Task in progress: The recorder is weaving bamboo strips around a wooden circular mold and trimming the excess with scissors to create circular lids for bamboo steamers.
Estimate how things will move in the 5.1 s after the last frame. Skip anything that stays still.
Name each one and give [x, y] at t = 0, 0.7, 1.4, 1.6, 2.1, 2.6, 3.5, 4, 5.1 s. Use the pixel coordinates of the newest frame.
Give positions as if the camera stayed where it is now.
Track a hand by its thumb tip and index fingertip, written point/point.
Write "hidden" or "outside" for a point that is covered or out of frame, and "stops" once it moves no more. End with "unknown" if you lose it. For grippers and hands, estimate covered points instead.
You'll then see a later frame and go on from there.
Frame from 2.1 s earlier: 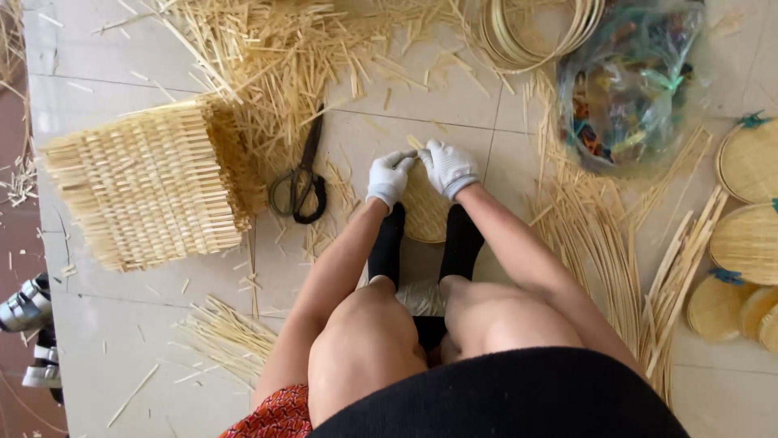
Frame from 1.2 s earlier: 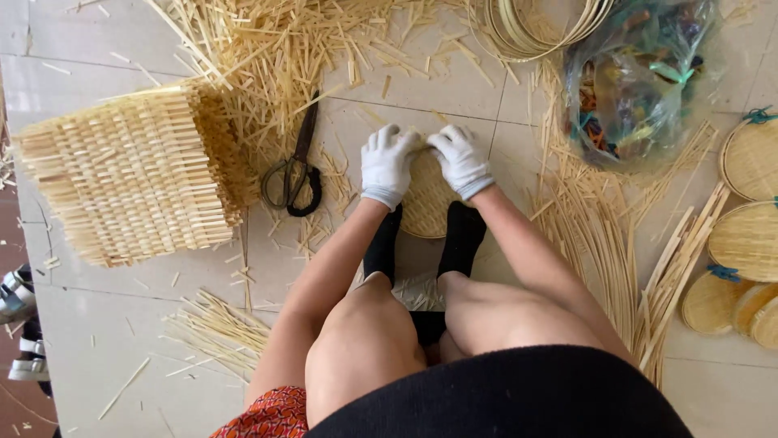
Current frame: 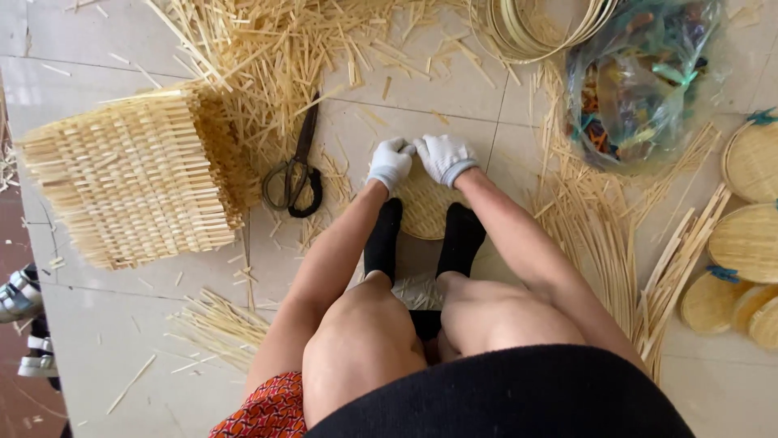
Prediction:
round woven bamboo lid on wooden mold: [429, 195] [431, 195] [433, 190] [435, 187] [440, 189] [436, 205] [456, 198] [442, 184] [447, 192]
left hand: [413, 146]/[409, 147] [388, 169]/[388, 167] [396, 180]/[390, 160] [395, 179]/[388, 165] [398, 171]/[396, 164] [408, 190]/[401, 168] [420, 224]/[411, 194] [416, 167]/[411, 147] [426, 163]/[418, 159]
right hand: [415, 140]/[423, 146] [391, 149]/[408, 159] [449, 138]/[460, 125] [399, 149]/[410, 145] [410, 132]/[424, 150] [416, 146]/[422, 157] [527, 178]/[504, 189] [468, 148]/[474, 143] [443, 153]/[441, 144]

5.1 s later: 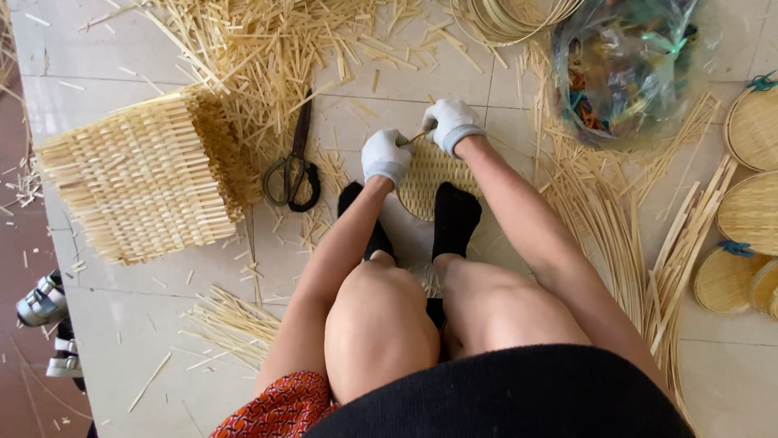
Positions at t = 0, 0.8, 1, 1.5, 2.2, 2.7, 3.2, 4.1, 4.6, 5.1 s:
left hand: [411, 147]/[404, 144] [401, 169]/[393, 170] [400, 170]/[392, 172] [407, 167]/[395, 168] [401, 166]/[394, 165] [398, 168]/[397, 167] [399, 163]/[406, 160] [399, 151]/[396, 154] [393, 160]/[397, 158] [398, 149]/[399, 150]
right hand: [429, 137]/[426, 128] [411, 156]/[415, 140] [411, 155]/[413, 141] [415, 151]/[415, 140] [438, 138]/[434, 127] [422, 135]/[436, 137] [407, 138]/[411, 124] [409, 122]/[423, 138] [422, 126]/[432, 128] [409, 121]/[422, 134]

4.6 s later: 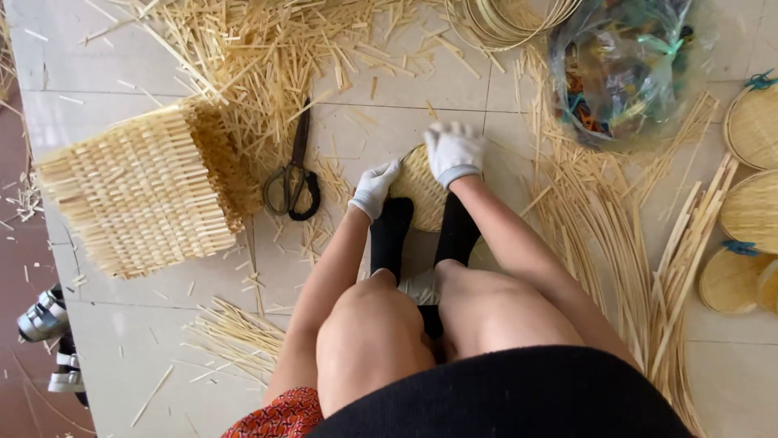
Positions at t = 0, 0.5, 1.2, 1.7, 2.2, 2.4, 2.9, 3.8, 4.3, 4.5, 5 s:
round woven bamboo lid on wooden mold: [438, 186] [439, 180] [442, 179] [441, 157] [431, 158] [434, 172] [424, 137] [455, 150] [461, 165] [475, 159] [451, 156]
large black scissors: [295, 172] [295, 172] [295, 172] [295, 172] [295, 172] [295, 172] [295, 172] [295, 172] [295, 172] [295, 172] [326, 185]
left hand: [397, 163]/[401, 162] [402, 152]/[404, 154] [398, 171]/[398, 157] [393, 141]/[396, 132] [380, 142]/[396, 143] [395, 159]/[395, 150] [398, 158]/[403, 161] [425, 254]/[428, 247] [425, 235]/[430, 224] [407, 231]/[406, 217] [337, 212]/[319, 198]
right hand: [425, 129]/[435, 131] [412, 125]/[425, 137] [487, 175]/[485, 172] [492, 143]/[515, 128] [474, 166]/[476, 132] [475, 162]/[466, 142] [446, 164]/[461, 130] [429, 171]/[442, 120] [411, 195]/[424, 144] [428, 188]/[438, 137] [496, 211]/[500, 188]

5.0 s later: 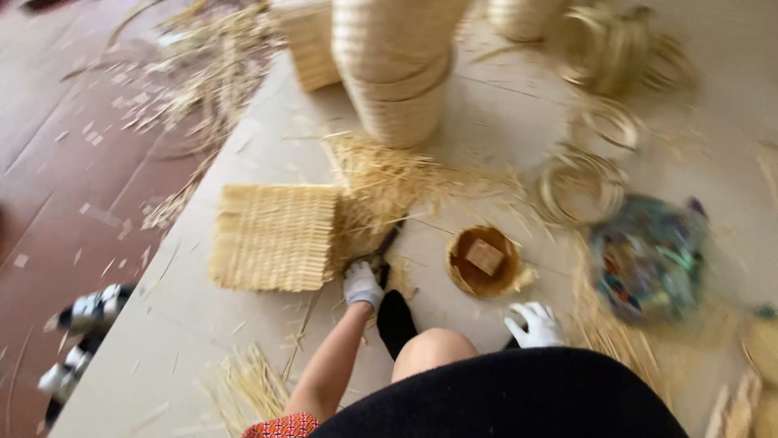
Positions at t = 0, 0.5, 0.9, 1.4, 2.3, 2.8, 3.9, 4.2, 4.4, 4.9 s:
round woven bamboo lid on wooden mold: [484, 262] [484, 262] [484, 262] [477, 256] [471, 230] [469, 226] [480, 233] [476, 237] [477, 228] [481, 239]
large black scissors: [378, 258] [384, 273] [387, 252] [427, 231] [416, 239] [430, 243] [431, 248] [440, 248] [428, 246] [435, 248]
left hand: [374, 284]/[365, 268] [382, 281]/[362, 272] [362, 272]/[357, 270] [420, 273]/[411, 268] [408, 280]/[401, 275] [434, 283]/[425, 282] [435, 289]/[427, 289] stops
right hand: [506, 321]/[512, 305] [531, 343]/[538, 324] [505, 324]/[504, 296] [514, 287]/[509, 284] [496, 260]/[489, 235] [494, 262]/[490, 222] [493, 267]/[507, 225] [490, 269]/[505, 221] [483, 270]/[514, 216] [496, 272]/[504, 240]

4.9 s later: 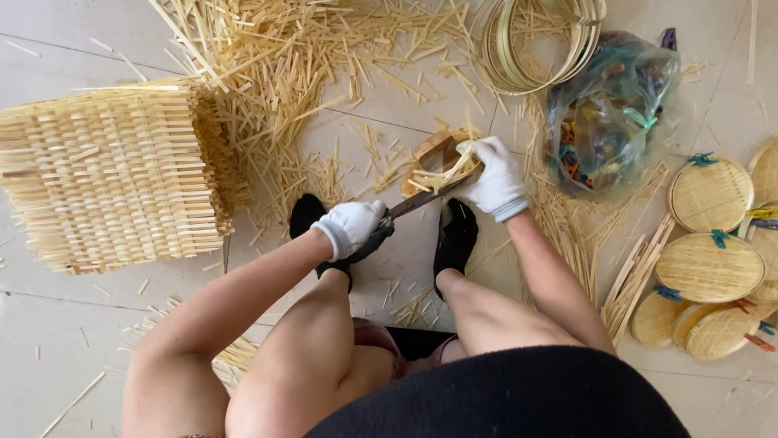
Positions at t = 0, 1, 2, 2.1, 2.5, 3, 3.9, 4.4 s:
round woven bamboo lid on wooden mold: [444, 167] [437, 167] [436, 165] [440, 163] [440, 165] [438, 166] [434, 146] [443, 151]
large black scissors: [390, 214] [385, 214] [384, 214] [378, 214] [384, 214] [384, 211] [329, 202] [335, 196]
left hand: [386, 222]/[378, 216] [381, 224]/[371, 217] [381, 222]/[374, 223] [377, 226]/[366, 222] [374, 224]/[364, 221] [379, 219]/[371, 215] [330, 223]/[306, 216] [429, 167]/[432, 148]
right hand: [454, 186]/[464, 144] [444, 191]/[469, 130] [432, 195]/[468, 130] [439, 189]/[484, 116] [445, 193]/[459, 141] [443, 190]/[455, 138] [451, 158]/[466, 133] [445, 164]/[451, 149]

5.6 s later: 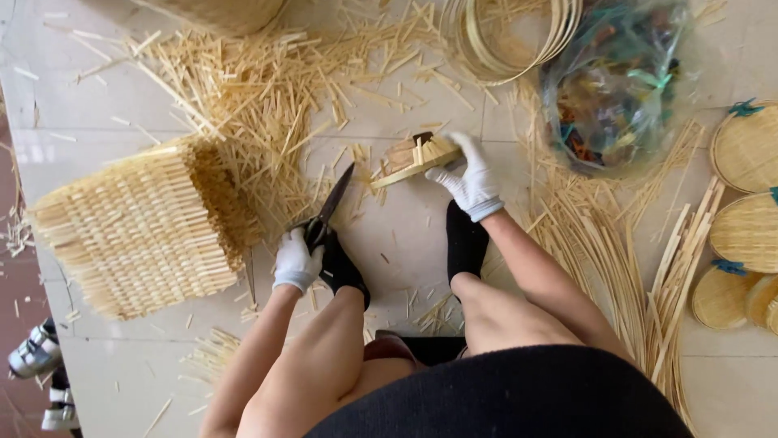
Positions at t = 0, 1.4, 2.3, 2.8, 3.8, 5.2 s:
round woven bamboo lid on wooden mold: [416, 161] [417, 174] [421, 161] [418, 167] [425, 162] [423, 145]
large black scissors: [322, 219] [363, 228] [361, 233] [374, 222] [365, 224] [306, 229]
left hand: [320, 249]/[300, 232] [365, 248]/[360, 226] [365, 243]/[357, 241] [382, 234]/[376, 223] [374, 230]/[368, 230] [322, 223]/[323, 222]
right hand: [426, 176]/[447, 139] [435, 192]/[436, 154] [436, 182]/[453, 115] [425, 192]/[443, 144] [432, 180]/[461, 121] [431, 182]/[456, 126]

